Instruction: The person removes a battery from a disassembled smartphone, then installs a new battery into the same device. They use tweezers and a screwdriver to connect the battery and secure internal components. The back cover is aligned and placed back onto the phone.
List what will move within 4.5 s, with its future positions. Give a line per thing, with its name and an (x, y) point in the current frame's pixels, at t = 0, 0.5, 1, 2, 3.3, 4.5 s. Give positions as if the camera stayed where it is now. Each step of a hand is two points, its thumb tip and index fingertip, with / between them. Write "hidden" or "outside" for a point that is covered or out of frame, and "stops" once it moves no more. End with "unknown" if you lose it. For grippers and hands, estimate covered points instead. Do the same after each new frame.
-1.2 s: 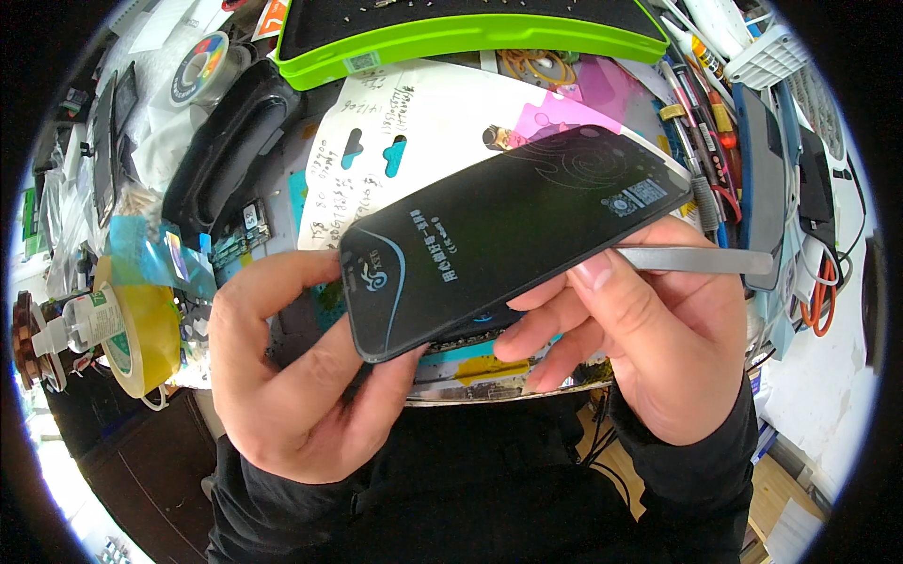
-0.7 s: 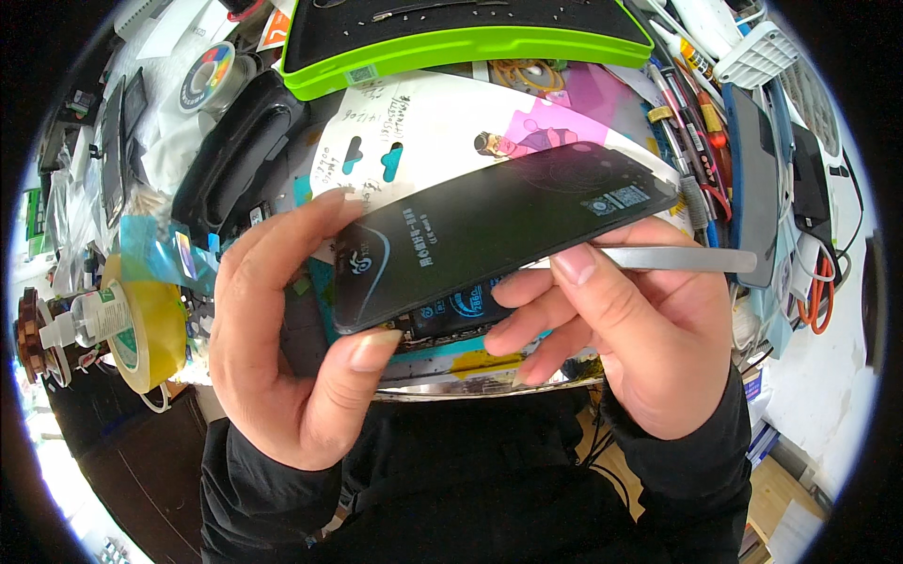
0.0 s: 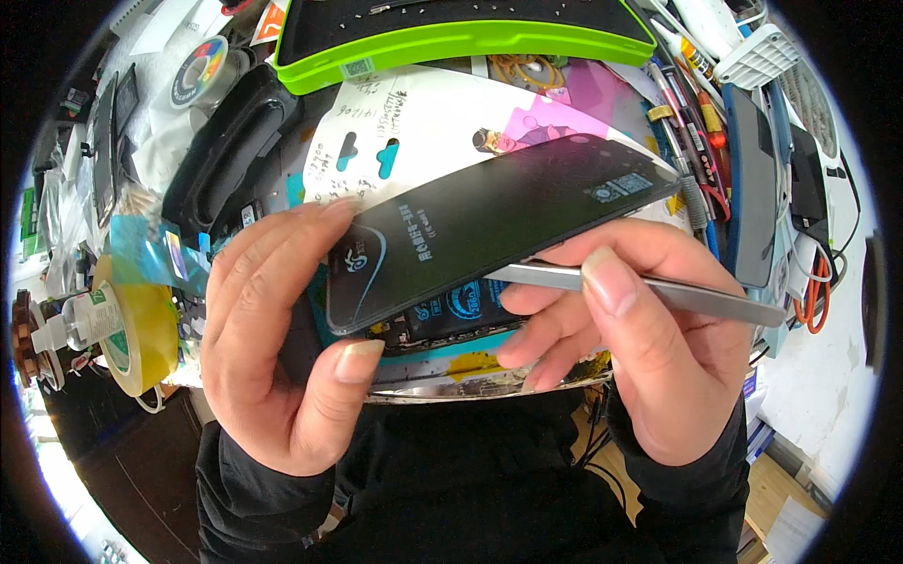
metal tweezers: (638, 289) (639, 280) (646, 284) (635, 281) (630, 268) (642, 269)
left hand: (363, 349)/(322, 226) (378, 359)/(349, 306) (367, 339)/(349, 304) (362, 329)/(343, 297) (352, 336)/(336, 312) (362, 341)/(347, 294)
right hand: (622, 248)/(554, 243) (609, 237)/(547, 231) (620, 236)/(553, 237) (622, 240)/(550, 242) (621, 223)/(544, 234) (614, 222)/(547, 257)

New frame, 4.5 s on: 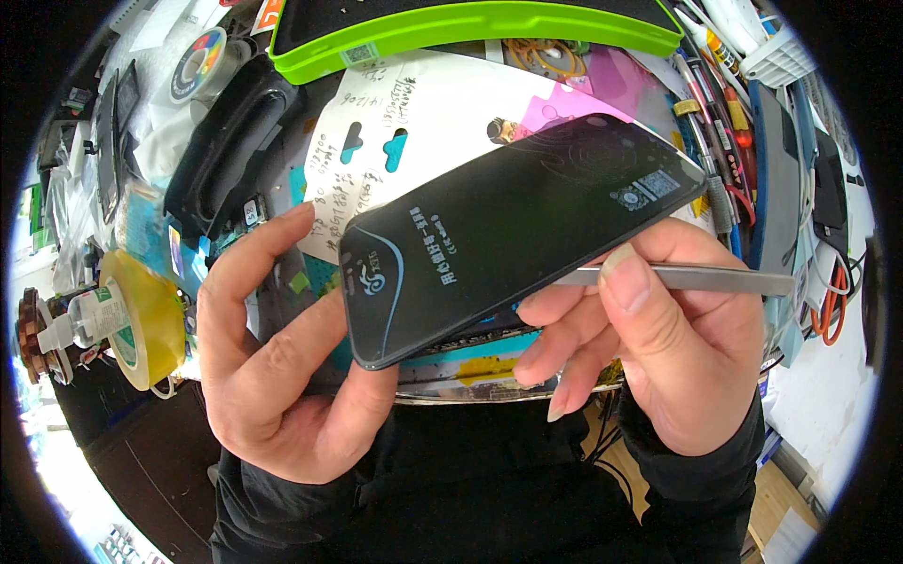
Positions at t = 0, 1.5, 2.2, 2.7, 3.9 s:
black phone screen with printed film: (514, 233) (504, 231) (511, 230) (505, 231) (496, 213)
metal tweezers: (663, 278) (655, 265) (667, 269) (660, 265) (637, 253)
left hand: (367, 341)/(350, 292) (374, 333)/(371, 289) (381, 328)/(377, 288) (371, 327)/(366, 288) (359, 320)/(348, 301)
right hand: (636, 227)/(562, 259) (632, 226)/(557, 252) (633, 232)/(582, 235) (641, 227)/(580, 228) (618, 208)/(561, 231)

